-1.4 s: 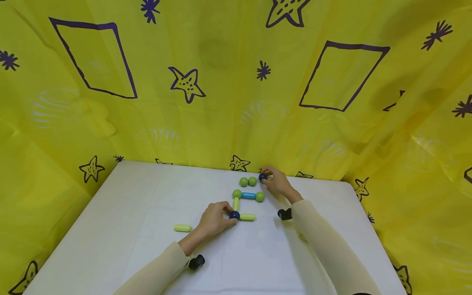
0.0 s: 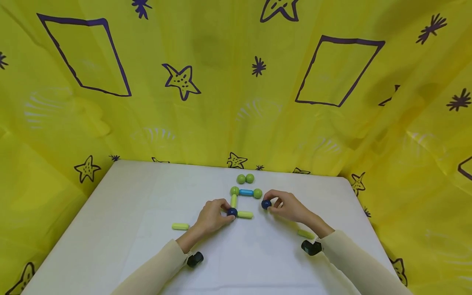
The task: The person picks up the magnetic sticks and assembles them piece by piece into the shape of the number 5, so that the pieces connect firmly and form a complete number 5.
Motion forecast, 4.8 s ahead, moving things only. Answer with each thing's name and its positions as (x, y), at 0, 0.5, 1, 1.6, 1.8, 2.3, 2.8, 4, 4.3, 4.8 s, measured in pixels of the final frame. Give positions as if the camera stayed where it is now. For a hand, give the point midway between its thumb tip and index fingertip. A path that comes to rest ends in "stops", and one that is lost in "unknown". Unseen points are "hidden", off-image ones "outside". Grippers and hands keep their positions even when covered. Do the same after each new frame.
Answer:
dark blue magnetic ball: (266, 204) (261, 214) (259, 215) (258, 213) stops
right hand: (269, 207) (265, 215) (261, 217) (261, 214) (261, 212) (262, 212) (267, 214) (305, 234) stops

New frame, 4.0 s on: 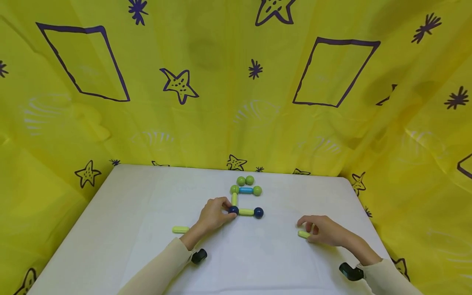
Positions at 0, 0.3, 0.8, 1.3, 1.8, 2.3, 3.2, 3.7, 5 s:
lime green magnetic stick: (305, 235) (305, 235) (306, 235) (307, 229) (307, 219) (298, 219) (266, 225) (262, 223) (259, 224)
right hand: (305, 235) (306, 237) (306, 236) (309, 230) (308, 220) (299, 221) (267, 225) (263, 223) (260, 226)

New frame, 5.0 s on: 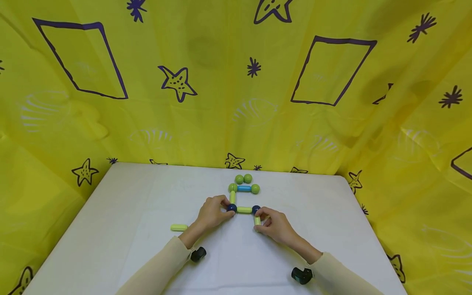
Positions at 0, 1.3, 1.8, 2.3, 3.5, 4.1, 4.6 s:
right hand: (258, 224) (271, 208) (272, 199) (264, 183) (250, 178) (251, 179) (255, 175)

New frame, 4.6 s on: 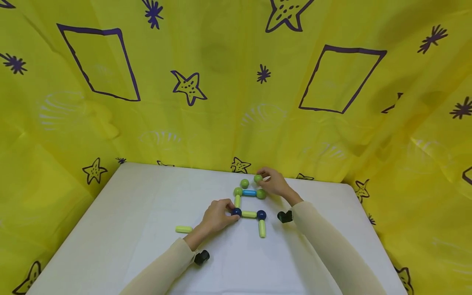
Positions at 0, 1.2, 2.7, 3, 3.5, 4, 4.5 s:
green magnetic ball: (258, 179) (277, 207) (270, 241) stops
left hand: (241, 215) (242, 214) (242, 212) (245, 208) (261, 215) (267, 225) (269, 230)
right hand: (261, 180) (280, 208) (272, 242) stops

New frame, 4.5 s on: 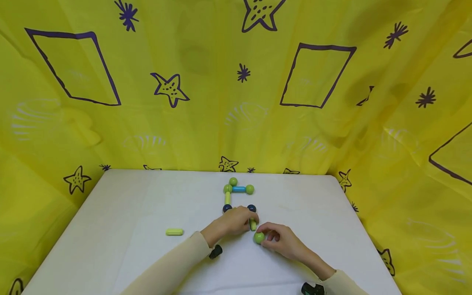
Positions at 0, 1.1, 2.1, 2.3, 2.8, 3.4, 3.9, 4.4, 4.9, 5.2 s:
left hand: (258, 225) (257, 223) (258, 224) (257, 224) (250, 215) (219, 211) (193, 223) (183, 230) stops

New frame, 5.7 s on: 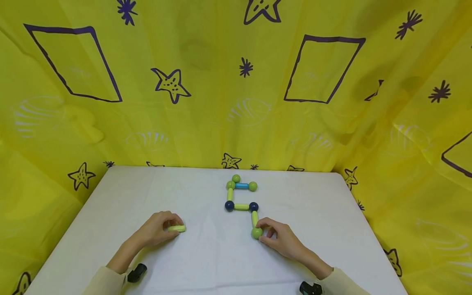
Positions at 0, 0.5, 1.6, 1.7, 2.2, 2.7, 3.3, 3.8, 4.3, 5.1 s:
lime green magnetic stick: (177, 228) (184, 228) (227, 225) (229, 225) (240, 229) (244, 231) stops
left hand: (183, 230) (190, 231) (234, 227) (237, 228) (247, 232) (250, 233) (250, 233) (244, 219) (237, 195) (240, 179)

